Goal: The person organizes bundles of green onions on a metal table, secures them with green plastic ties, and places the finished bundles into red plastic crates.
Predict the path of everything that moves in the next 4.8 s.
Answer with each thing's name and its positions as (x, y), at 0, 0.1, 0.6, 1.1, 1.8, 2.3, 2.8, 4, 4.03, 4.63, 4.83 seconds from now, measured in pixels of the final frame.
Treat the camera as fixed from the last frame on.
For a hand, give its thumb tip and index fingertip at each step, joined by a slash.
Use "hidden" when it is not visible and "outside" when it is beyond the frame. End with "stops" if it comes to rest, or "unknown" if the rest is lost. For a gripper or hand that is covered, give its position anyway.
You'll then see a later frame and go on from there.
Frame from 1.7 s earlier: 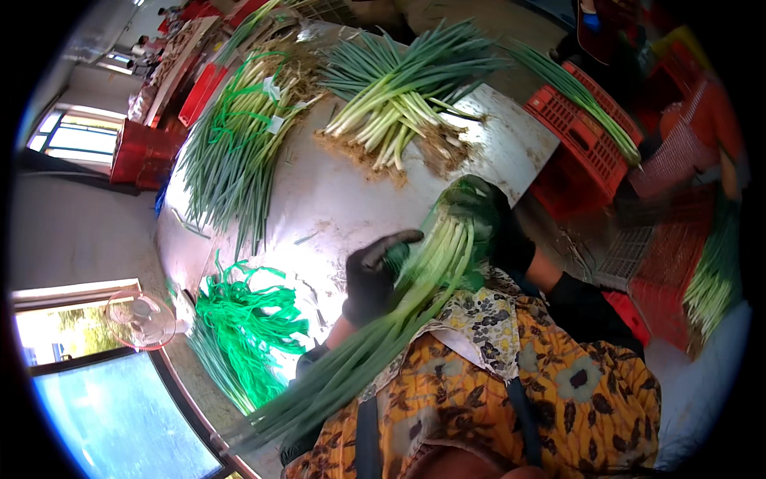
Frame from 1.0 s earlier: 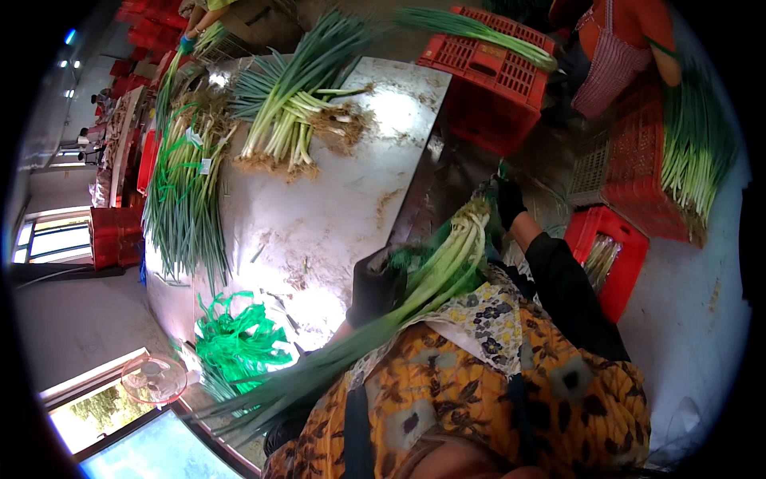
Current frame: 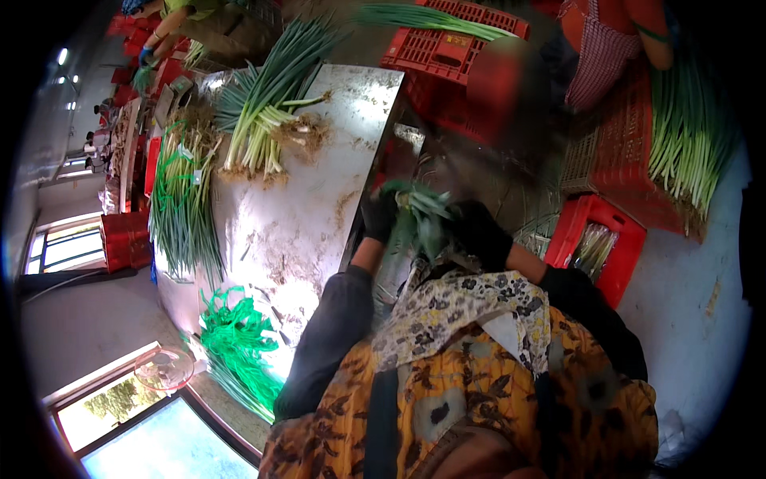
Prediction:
bunch of green onions: (419, 216) (400, 189) (332, 124) (225, 58) (360, 4) (436, 34) stops
green mesh sleeve: (416, 204) (413, 200) (373, 173) (185, 110) (364, 7) (434, 33) hidden hidden hidden hidden hidden
green mesh sleeve with white tag: hidden hidden hidden hidden hidden hidden hidden (321, 213) (327, 205) (282, 227) (323, 210)
left hand: (400, 200)/(400, 192) (395, 192)/(396, 184) (318, 148)/(324, 133) (273, 159)/(203, 108) (321, 64)/(318, 53) (303, 167)/(306, 166) (251, 269)/(246, 279) (235, 306)/(227, 312) (233, 306)/(223, 310) (213, 245)/(220, 233) (232, 218)/(243, 205)
right hand: (442, 225)/(450, 223) (442, 212)/(450, 213) (405, 138)/(381, 115) (108, 118)/(85, 112) (409, 45)/(408, 14) (476, 69)/(475, 49) (364, 73)/(357, 70) (342, 168)/(346, 166) (344, 161)/(350, 160) (376, 189)/(370, 186) (474, 184)/(473, 178)

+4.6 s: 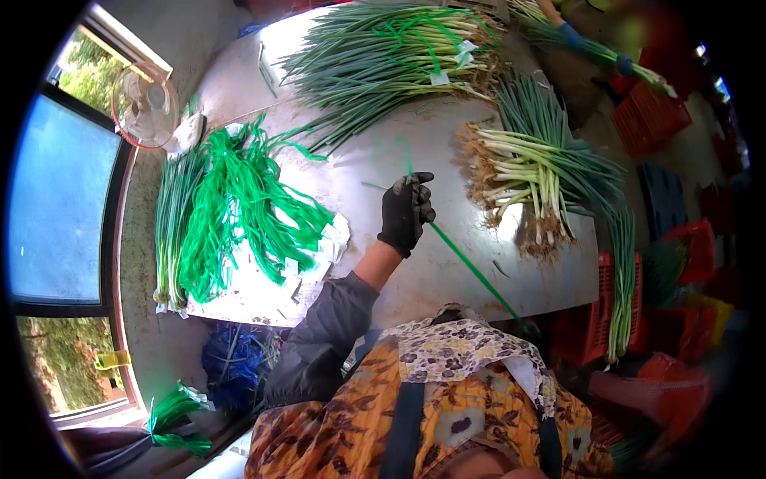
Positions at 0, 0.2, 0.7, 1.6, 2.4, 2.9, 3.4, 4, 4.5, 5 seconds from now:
green mesh sleeve with white tag: (469, 266) (493, 296) (514, 365) (585, 379) (566, 378) (571, 362) (561, 360) (565, 369) (570, 380) (563, 373)
left hand: (418, 178)/(434, 180) (486, 223)/(498, 226) (573, 327)/(571, 330) (580, 381)/(575, 381) (578, 366)/(586, 358) (568, 348)/(569, 334) (557, 339)/(559, 337) (561, 307)/(560, 314) (561, 356)/(564, 352) (550, 360)/(555, 355)
right hand: (524, 333)/(523, 325) (536, 384)/(537, 378) (549, 380)/(553, 367) (594, 387)/(602, 369) (572, 375)/(580, 344) (569, 383)/(573, 371) (563, 369)/(564, 366) (583, 387)/(583, 379) (580, 401)/(586, 395) (572, 385)/(577, 379)

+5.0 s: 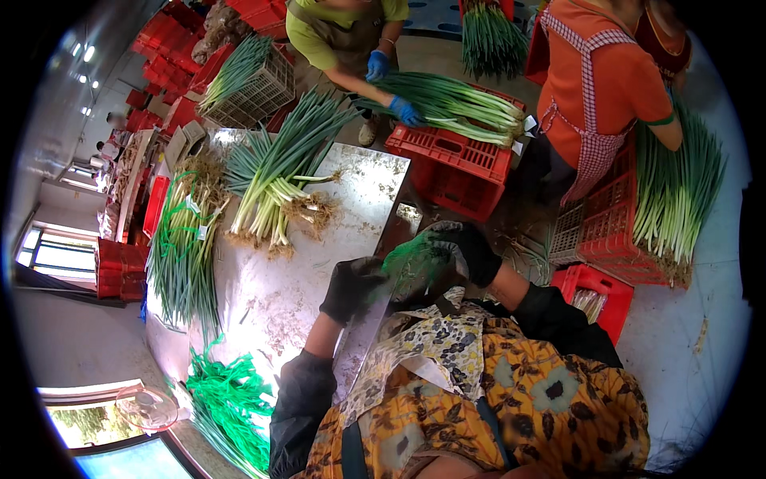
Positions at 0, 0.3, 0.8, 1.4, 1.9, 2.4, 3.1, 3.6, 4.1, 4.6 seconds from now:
green mesh sleeve with white tag: (409, 260) (395, 264) (391, 257) (420, 247) (419, 255) (370, 268) (293, 296) (262, 228) (261, 230) (252, 227)
bunch of green onions: hidden hidden hidden hidden hidden hidden (260, 180) (260, 180) (279, 179) (262, 183)
left hand: (377, 273)/(383, 263) (356, 258)/(357, 268) (336, 252)/(339, 253) (368, 274)/(376, 254) (374, 280)/(379, 274) (310, 248)/(317, 248) (313, 248)/(318, 248) (231, 255)/(230, 252) (244, 235)/(252, 223) (230, 247)/(231, 239)
right hand: (435, 252)/(430, 243) (430, 260)/(427, 252) (437, 251)/(438, 237) (444, 230)/(446, 213) (444, 234)/(442, 217) (426, 295)/(413, 270) (228, 328)/(225, 327) (254, 209)/(250, 211) (247, 217)/(242, 227) (252, 226)/(247, 223)

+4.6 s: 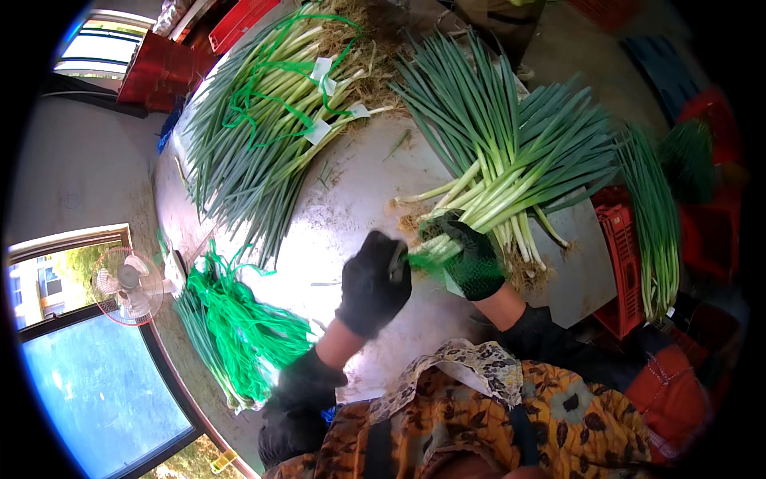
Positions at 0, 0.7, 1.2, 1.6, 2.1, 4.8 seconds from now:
green mesh sleeve with white tag: (455, 261) (420, 417) (461, 433) (489, 416) (507, 401) outside
bunch of green onions: (509, 198) (318, 442) (360, 445) (408, 462) (457, 472) outside
left hand: (399, 264)/(407, 253) (441, 347)/(444, 349) (428, 413)/(440, 410) (454, 436)/(468, 428) (494, 437)/(511, 430) outside
right hand: (445, 241)/(439, 228) (381, 440)/(369, 440) (451, 429)/(446, 424) (553, 407)/(551, 401) (583, 346)/(576, 342) outside/(587, 442)

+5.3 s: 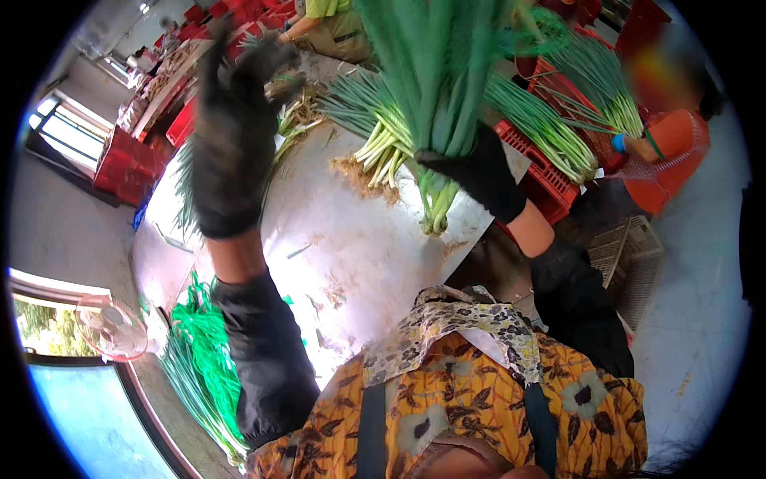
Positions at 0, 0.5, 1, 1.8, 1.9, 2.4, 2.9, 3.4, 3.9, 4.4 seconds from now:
green mesh sleeve with white tag: (440, 96) (359, 128) (515, 96) (524, 138) (527, 135) hidden hidden hidden hidden hidden
bunch of green onions: (440, 96) (345, 130) (512, 99) (523, 140) stops
green mesh sleeve with white tag: hidden hidden hidden hidden hidden hidden (256, 300) (279, 305) (368, 263) (345, 260)
left hand: (246, 110)/(242, 38) (401, 145)/(390, 117) (374, 91)/(374, 84) (383, 218)/(377, 217) (373, 226)/(370, 224) (306, 285)/(294, 292) (272, 300)/(271, 295) (252, 291)/(255, 287) (237, 302)/(239, 311) (279, 241)/(294, 233)
right hand: (419, 166)/(429, 130) (410, 206)/(412, 148) (555, 134)/(558, 110) (539, 171)/(551, 148) (539, 164)/(553, 148) (467, 164)/(459, 156) (325, 252)/(320, 248) (295, 303)/(297, 299) (437, 232)/(436, 227) (408, 271)/(408, 262)

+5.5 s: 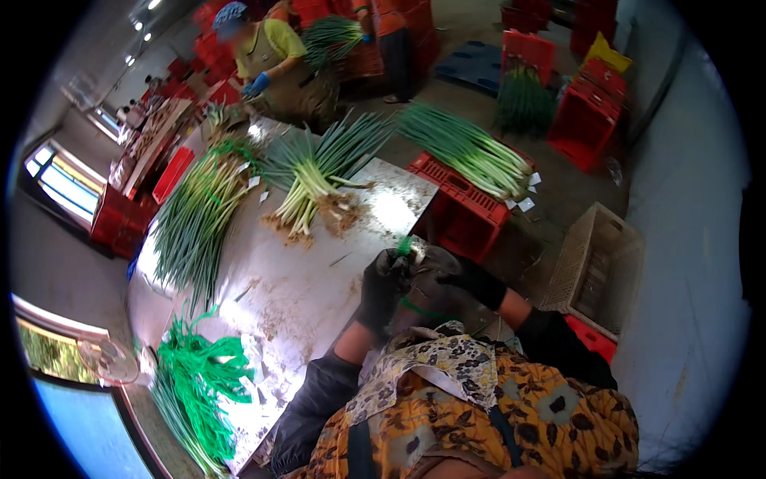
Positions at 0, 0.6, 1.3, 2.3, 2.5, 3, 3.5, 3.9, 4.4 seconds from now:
green mesh sleeve with white tag: (407, 257) (414, 299) (403, 274) (399, 276) (403, 262) (402, 288) (414, 274) (415, 280) (418, 270)
left hand: (403, 260)/(411, 259) (393, 243)/(400, 248) (389, 272)/(388, 271) (374, 277)/(378, 279) (361, 267)/(369, 266) (359, 259)/(363, 261) (378, 263)/(386, 253) (372, 276)/(375, 264) (377, 261)/(381, 253)
right hand: (438, 275)/(430, 255) (424, 325)/(425, 320) (410, 286)/(403, 279) (414, 284)/(417, 284) (449, 246)/(448, 249) (425, 278)/(420, 270) (442, 264)/(444, 251) (450, 294)/(445, 295) (451, 265)/(448, 262)

